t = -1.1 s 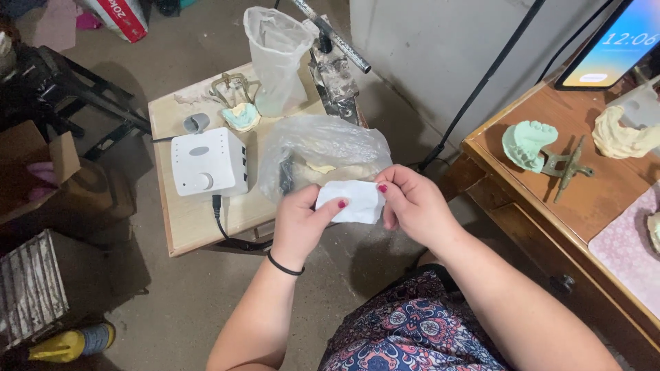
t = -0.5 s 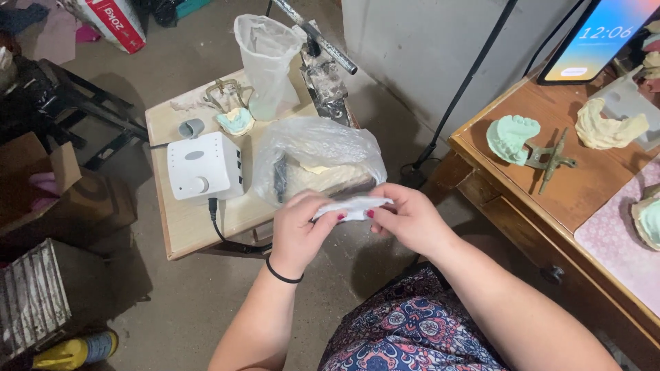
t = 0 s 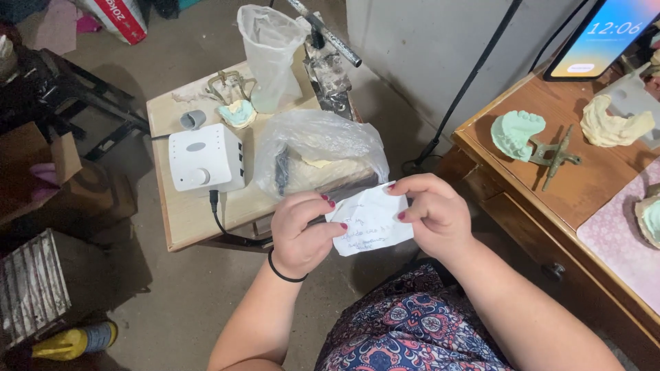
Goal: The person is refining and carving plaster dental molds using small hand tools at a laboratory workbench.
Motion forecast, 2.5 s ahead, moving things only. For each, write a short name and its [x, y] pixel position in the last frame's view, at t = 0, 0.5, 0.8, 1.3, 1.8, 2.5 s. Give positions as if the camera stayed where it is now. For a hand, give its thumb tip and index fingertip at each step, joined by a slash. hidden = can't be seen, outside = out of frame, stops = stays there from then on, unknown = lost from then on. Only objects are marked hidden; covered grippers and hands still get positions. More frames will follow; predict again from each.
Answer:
white handwritten paper note: [369, 220] [371, 224] [368, 223] [330, 187] [313, 144] [365, 161]
left hand: [339, 216]/[345, 219] [328, 214]/[339, 213] [326, 214]/[338, 213] [315, 183]/[324, 178] [294, 149]/[302, 136] [469, 227]/[484, 197]
right hand: [390, 212]/[399, 221] [401, 218]/[407, 228] [396, 218]/[403, 227] [365, 193]/[349, 178] [371, 171]/[352, 140] outside/[659, 299]

